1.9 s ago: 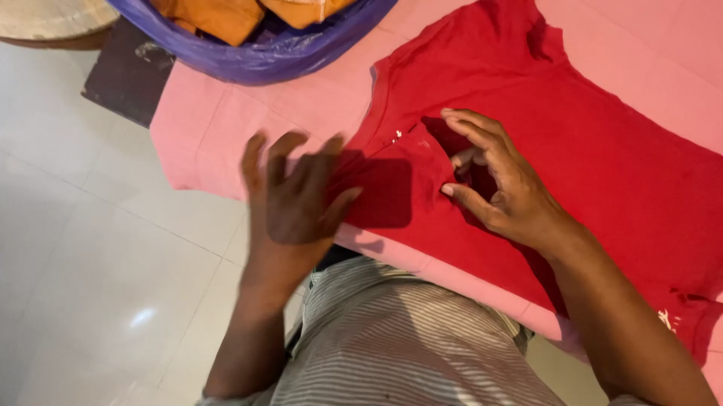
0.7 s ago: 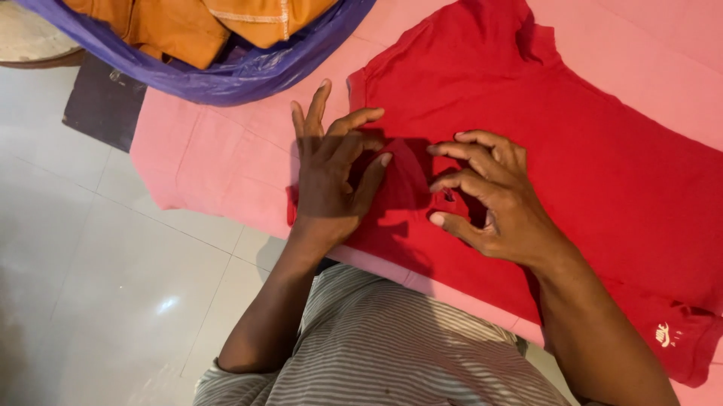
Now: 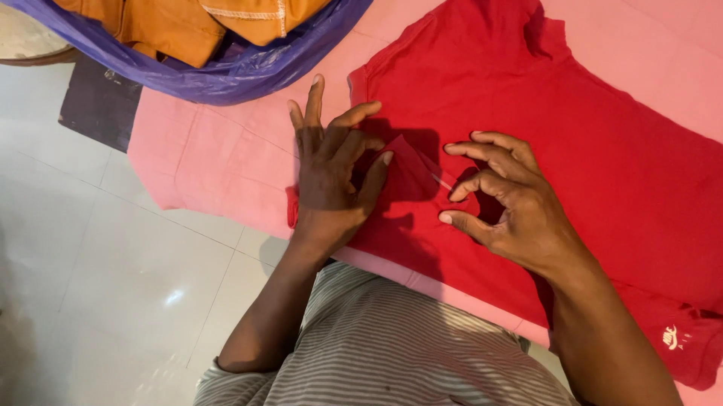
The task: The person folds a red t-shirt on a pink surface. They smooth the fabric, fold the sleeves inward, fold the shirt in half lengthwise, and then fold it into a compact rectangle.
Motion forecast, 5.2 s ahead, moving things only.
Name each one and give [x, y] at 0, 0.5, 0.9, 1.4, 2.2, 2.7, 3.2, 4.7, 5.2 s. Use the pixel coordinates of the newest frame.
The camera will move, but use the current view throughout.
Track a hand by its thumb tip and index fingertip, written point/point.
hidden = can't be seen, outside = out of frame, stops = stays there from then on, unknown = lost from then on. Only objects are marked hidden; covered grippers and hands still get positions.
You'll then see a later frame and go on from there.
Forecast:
red t-shirt: [540, 192] [551, 215] [548, 216] [533, 213] [523, 200] [539, 213] [571, 219] [578, 221] [572, 222]
left hand: [388, 150]/[384, 147] [377, 152]/[372, 157] [271, 178]/[288, 164] [304, 226]/[286, 182] [324, 203]/[288, 164] [316, 217]/[292, 180] [444, 291]/[452, 213] [559, 206]/[598, 111] [531, 112]/[549, 26]
right hand: [442, 218]/[454, 200] [454, 217]/[466, 211] [458, 209]/[467, 209] [453, 220]/[456, 197] [402, 139]/[411, 143] [398, 260]/[379, 209] [497, 327]/[512, 259] outside outside

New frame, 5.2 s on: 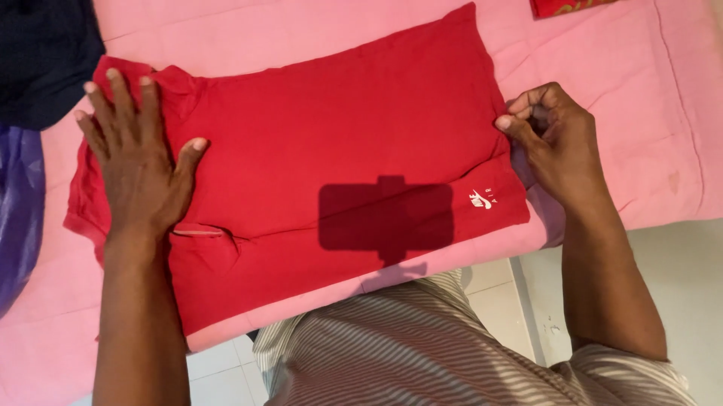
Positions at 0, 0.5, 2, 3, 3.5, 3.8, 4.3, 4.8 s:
red t-shirt: [305, 180] [303, 175] [313, 178] [305, 170] [288, 176] [286, 171] [284, 180] [304, 179]
left hand: [201, 135]/[145, 77] [374, 137]/[433, 111] [492, 126]/[499, 107] [128, 102]/[101, 107] [114, 105]/[94, 120] [101, 137]/[85, 120] [148, 107]/[119, 110] [67, 149]/[73, 153]
right hand: [503, 116]/[514, 113] [523, 177]/[520, 169] [547, 153]/[533, 142] [152, 105]/[156, 62] [120, 75]/[125, 52] [116, 72]/[108, 64] [133, 119]/[94, 82] [421, 43]/[439, 33]

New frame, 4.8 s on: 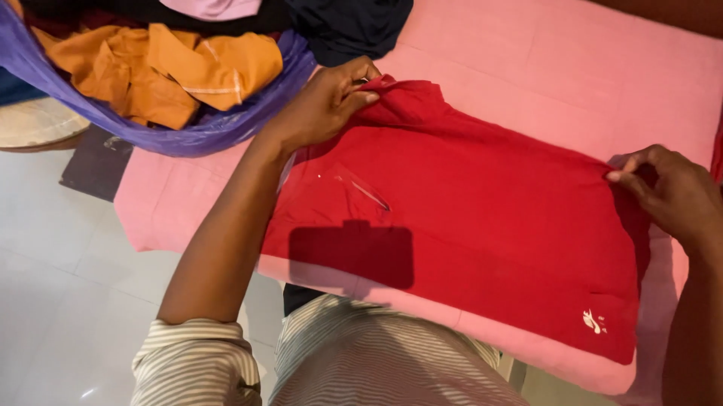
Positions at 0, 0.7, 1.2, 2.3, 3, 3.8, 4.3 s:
red t-shirt: [469, 209] [464, 234] [461, 235] [436, 230] [450, 232] [449, 231] [472, 233]
left hand: [378, 90]/[379, 94] [343, 217]/[352, 176] [321, 187]/[341, 181] [308, 114]/[302, 121] [350, 198]/[341, 199] [349, 203]/[339, 197] [367, 163]/[350, 151]
right hand: [608, 173]/[623, 175] [616, 254]/[616, 242] [648, 246]/[639, 240] [402, 215]/[398, 203] [382, 150]/[383, 142] [428, 193]/[373, 181] [420, 174]/[427, 144]

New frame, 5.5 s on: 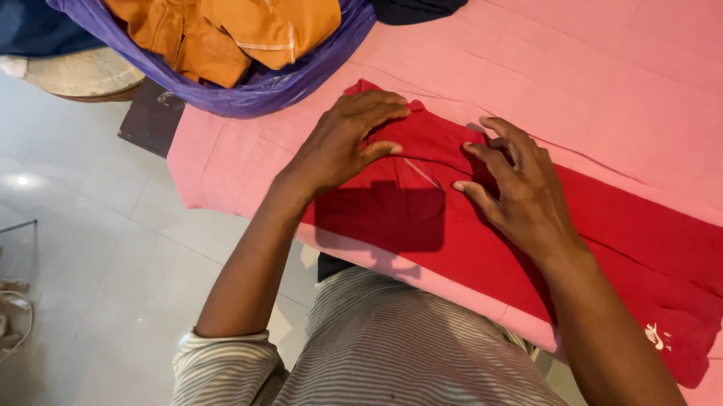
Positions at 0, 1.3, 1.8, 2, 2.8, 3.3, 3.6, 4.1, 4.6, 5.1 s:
red t-shirt: [525, 231] [507, 221] [499, 220] [497, 222] [486, 217] [482, 216] [473, 223] [462, 216] [486, 220] [496, 222]
left hand: [401, 148]/[409, 113] [378, 180]/[380, 111] [347, 184]/[360, 188] [354, 189]/[358, 190] [330, 195]/[320, 181] [344, 195]/[320, 144] [338, 188]/[298, 138] [332, 184]/[327, 155] [343, 215]/[345, 212] [367, 222]/[345, 202]
right hand: [457, 177]/[468, 145] [418, 211]/[417, 211] [418, 231]/[420, 220] [429, 220]/[428, 215] [408, 233]/[413, 234] [386, 208]/[377, 179] [343, 194]/[350, 181] [350, 195]/[357, 185] [421, 226]/[413, 222] [428, 240]/[430, 194]

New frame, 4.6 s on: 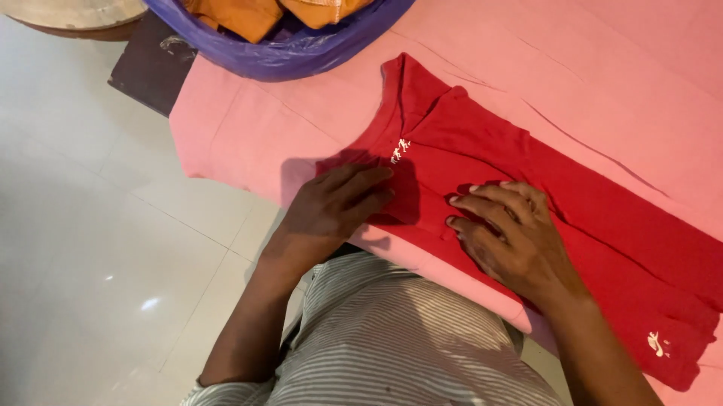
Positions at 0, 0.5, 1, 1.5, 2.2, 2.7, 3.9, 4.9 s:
red t-shirt: [537, 226] [553, 230] [560, 242] [546, 226] [554, 233] [536, 231] [551, 232] [553, 225]
left hand: [378, 204]/[379, 201] [414, 217]/[386, 192] [449, 147]/[464, 52] [451, 110]/[452, 115] [392, 158]/[463, 119] [416, 81]/[427, 65] [412, 146]/[427, 145] [436, 132]/[453, 105]
right hand: [458, 223]/[452, 219] [468, 240]/[478, 192] [493, 185]/[517, 131] [660, 267]/[679, 246] [716, 311]/[722, 296] [654, 248]/[648, 225] [496, 191]/[487, 186] [508, 160]/[518, 152]

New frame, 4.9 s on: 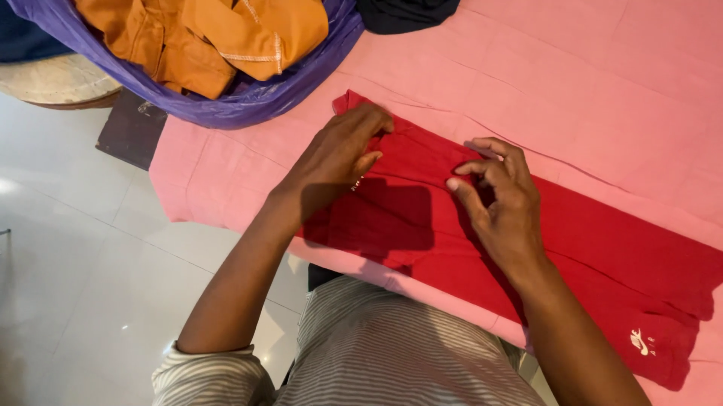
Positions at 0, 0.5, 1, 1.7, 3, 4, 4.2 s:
red t-shirt: [503, 235] [500, 236] [503, 248] [500, 242] [489, 245] [469, 236] [470, 236]
left hand: [386, 158]/[395, 132] [364, 264]/[371, 202] [352, 246]/[361, 228] [364, 179]/[370, 174] [364, 192]/[352, 184] [300, 233]/[285, 175] [298, 225]/[290, 173]
right hand: [452, 177]/[460, 169] [448, 269]/[455, 240] [410, 249]/[401, 246] [421, 219]/[423, 200] [368, 215]/[374, 185] [396, 168]/[395, 146] [393, 165]/[392, 147]

